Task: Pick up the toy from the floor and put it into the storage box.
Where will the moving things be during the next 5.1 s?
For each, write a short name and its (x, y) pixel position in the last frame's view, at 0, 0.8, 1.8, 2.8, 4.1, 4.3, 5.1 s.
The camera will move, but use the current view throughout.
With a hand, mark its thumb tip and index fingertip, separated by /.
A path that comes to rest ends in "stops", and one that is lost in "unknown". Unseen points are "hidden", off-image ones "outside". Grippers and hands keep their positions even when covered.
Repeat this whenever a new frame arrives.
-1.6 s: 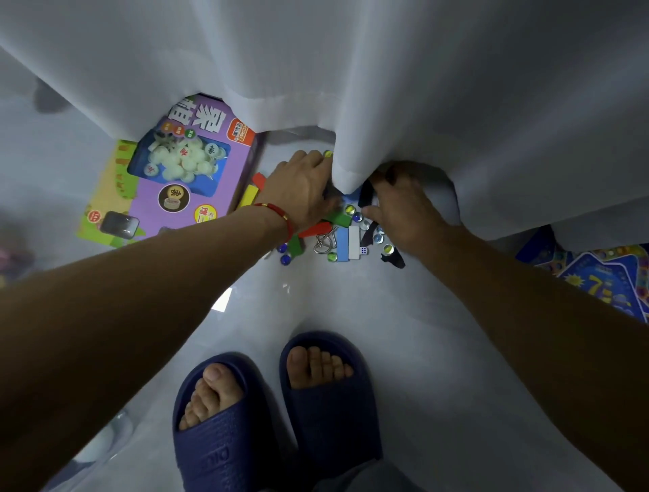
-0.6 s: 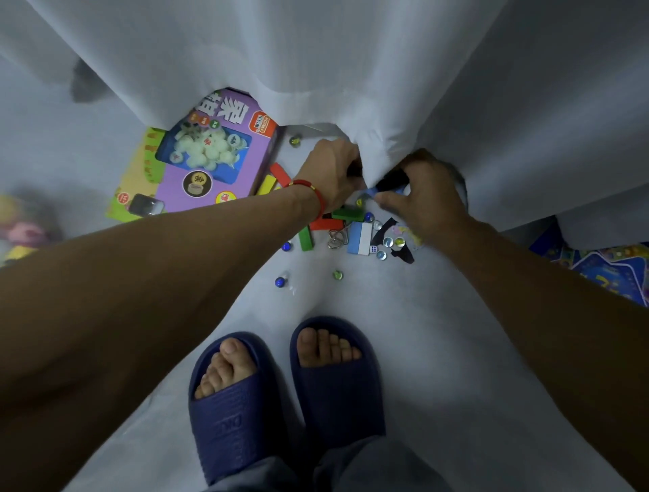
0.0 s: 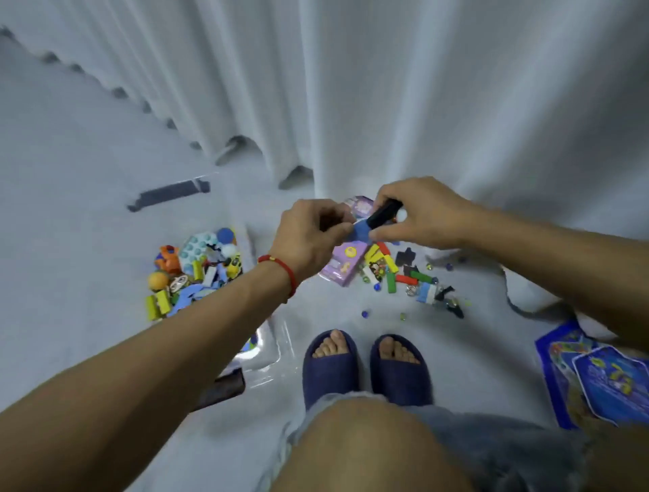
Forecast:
black and blue toy: (377, 218) (228, 243) hidden hidden hidden hidden hidden
handful of small toys and marbles: hidden hidden (368, 272) (338, 309) (305, 332) (305, 337) (323, 310)
left hand: (348, 228)/(349, 229) (186, 265)/(196, 248) (363, 323)/(368, 310) (339, 290)/(350, 294) (306, 317)/(313, 318) (307, 321)/(314, 323) (328, 290)/(338, 288)
right hand: (371, 238)/(378, 222) (214, 273)/(225, 251) (398, 317)/(396, 300) (358, 281)/(364, 259) (360, 297)/(364, 283) (362, 302)/(363, 289) (328, 283)/(322, 291)

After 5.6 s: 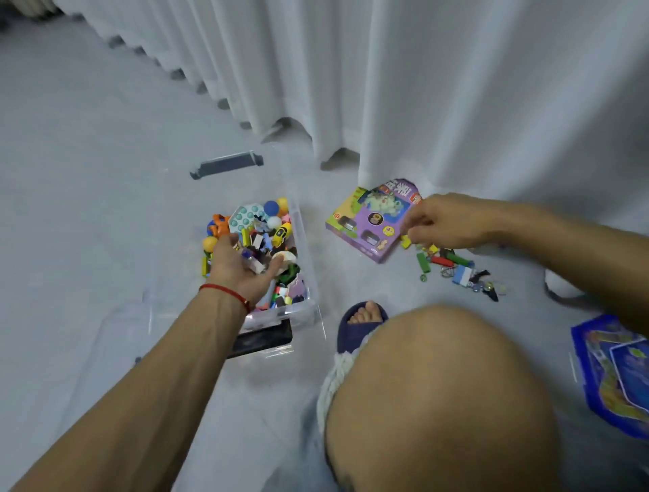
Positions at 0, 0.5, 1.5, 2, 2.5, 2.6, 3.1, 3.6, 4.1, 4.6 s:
bunch of small flat toy pieces: (491, 290) (491, 291) (492, 293) (500, 298) (481, 288) (450, 295) (443, 299) (434, 279) (251, 259) hidden
clear marbles and die: hidden hidden (478, 282) (478, 282) (478, 282) (478, 282) (474, 288) (486, 288) (307, 213) hidden
left hand: (246, 233)/(264, 234) (384, 242)/(386, 226) (426, 279)/(437, 285) (437, 281)/(449, 289) (451, 281)/(466, 292) (447, 281)/(466, 293) (439, 283)/(456, 293) (436, 266)/(449, 272) (243, 234)/(246, 238) (259, 223)/(260, 221)
right hand: (407, 235)/(399, 237) (459, 292)/(452, 280) (488, 297)/(494, 285) (493, 298)/(496, 291) (477, 286)/(479, 282) (454, 289)/(454, 281) (470, 293)/(475, 284) (482, 279)/(470, 276) (282, 210)/(277, 208) (354, 204)/(354, 213)

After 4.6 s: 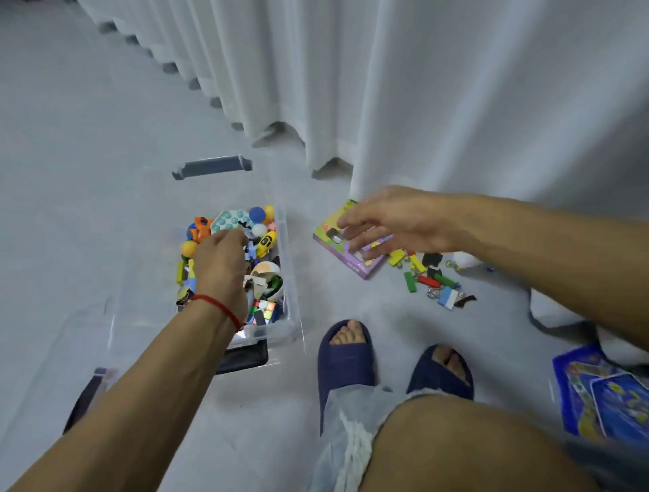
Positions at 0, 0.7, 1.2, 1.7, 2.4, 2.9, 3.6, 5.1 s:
white block: (452, 298) (452, 298) (452, 298) (452, 298) (452, 298) hidden hidden (482, 313)
blue marble: (492, 268) (492, 268) (492, 268) (492, 268) (492, 268) (492, 268) (457, 283) (427, 305)
yellow-green marbles: (453, 263) (453, 263) (453, 263) hidden hidden (457, 286) (440, 296) (427, 313)
left hand: (241, 235)/(242, 233) (433, 280)/(432, 268) (440, 265)/(437, 247) (457, 265)/(460, 255) (443, 258)/(443, 257) (457, 271)/(472, 275) (447, 278)/(461, 286) (437, 297)/(448, 304)
right hand: (344, 224)/(344, 232) (487, 288)/(494, 270) (444, 264)/(465, 246) (455, 268)/(475, 251) (467, 279)/(473, 273) (466, 267)/(464, 261) (457, 285)/(459, 276) (475, 317)/(478, 307)

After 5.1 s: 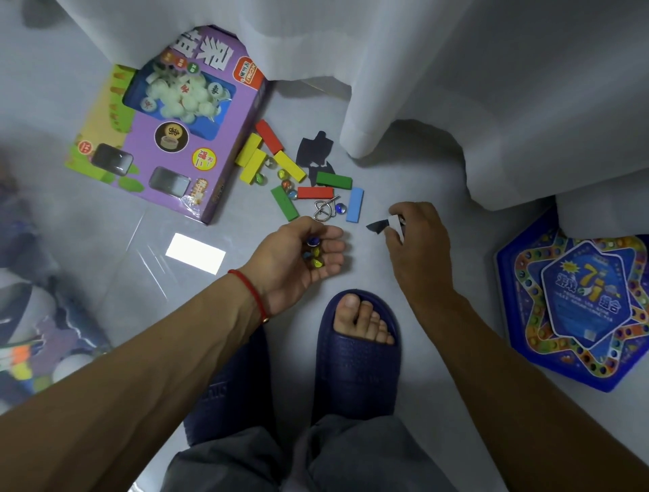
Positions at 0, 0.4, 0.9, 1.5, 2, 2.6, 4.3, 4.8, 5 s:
red block: (269, 136) (269, 136) (269, 136) (269, 136) (269, 136) (269, 136) (260, 129) (33, 188) hidden
yellow block: (289, 165) (289, 165) (289, 165) (289, 165) (289, 165) (289, 165) (262, 119) (118, 172) hidden
pair of yellow blocks: (250, 158) (250, 158) (250, 158) (250, 158) (250, 158) (255, 140) hidden (21, 314) outside
white block: (401, 221) (383, 226) (301, 253) hidden hidden hidden hidden hidden hidden
large black flat puzzle piece: (314, 149) (314, 149) (314, 149) (314, 149) (314, 149) (305, 153) hidden (200, 193) hidden
narrow black flat piece: (378, 225) (368, 212) (296, 230) hidden hidden hidden hidden hidden hidden
left hand: (324, 227)/(343, 234) (325, 225)/(346, 235) (308, 220)/(324, 233) outside outside (262, 180)/(260, 154) (258, 173)/(250, 155) outside unknown
right hand: (391, 229)/(394, 212) (376, 227)/(381, 213) (361, 207)/(348, 206) outside (319, 192)/(307, 190) (292, 177)/(301, 129) (266, 133)/(277, 104) (38, 171)/(59, 187) unknown

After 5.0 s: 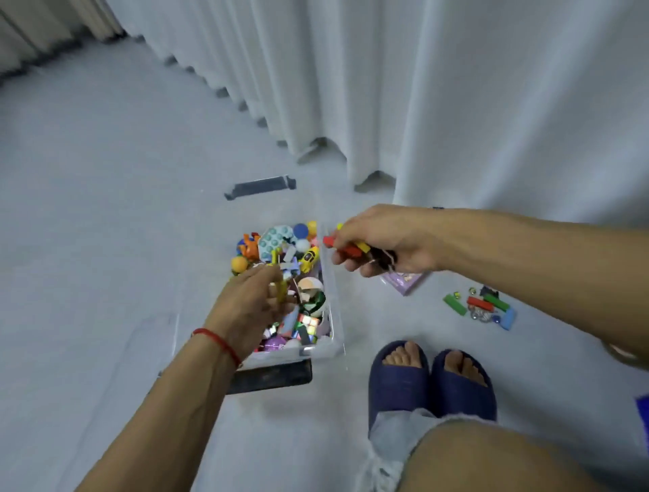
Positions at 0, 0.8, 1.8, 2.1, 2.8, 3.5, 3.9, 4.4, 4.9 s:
green block: (455, 304) (455, 304) (462, 325) (460, 330) (443, 312) hidden hidden hidden hidden
dark green block: (496, 302) (496, 302) (498, 311) (512, 310) (511, 320) hidden hidden hidden hidden
light blue block: (507, 319) (507, 319) (500, 328) (507, 328) (523, 334) hidden hidden hidden hidden
left hand: (286, 285)/(291, 281) (447, 322)/(451, 299) (471, 329)/(463, 321) (457, 336)/(457, 326) (448, 316)/(439, 308) (325, 253)/(318, 226) (461, 303)/(460, 284) (470, 305)/(468, 299) (466, 305)/(464, 301)
right hand: (331, 243)/(329, 251) (510, 338)/(514, 301) (493, 319)/(498, 309) (511, 318)/(517, 312) (512, 309)/(500, 310) (395, 248)/(386, 256) (488, 282)/(486, 266) (511, 286)/(503, 279) (495, 295)/(500, 290)

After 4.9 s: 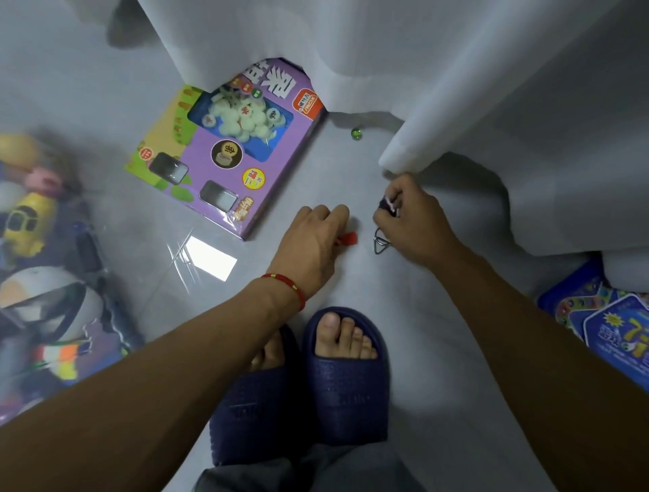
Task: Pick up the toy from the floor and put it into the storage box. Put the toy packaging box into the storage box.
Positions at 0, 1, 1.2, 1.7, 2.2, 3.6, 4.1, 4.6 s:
purple toy packaging box: (228, 145) (228, 145) (228, 145) (228, 145) (228, 145) outside hidden hidden
red block: (347, 239) (324, 179) (315, 178) (245, 240) hidden hidden hidden hidden
small black flat puzzle piece: (387, 206) hidden hidden (365, 251) hidden hidden hidden hidden
metal ring puzzle: (381, 241) (362, 134) (341, 137) (339, 221) hidden hidden hidden hidden
green marble: (356, 133) (353, 132) (348, 155) (331, 248) hidden hidden hidden hidden
left hand: (342, 236)/(336, 234) (324, 189)/(311, 189) (315, 187)/(303, 190) (239, 254)/(228, 243) unknown
right hand: (381, 210)/(388, 199) (360, 144)/(363, 120) (362, 141)/(356, 111) (334, 235)/(321, 236) unknown

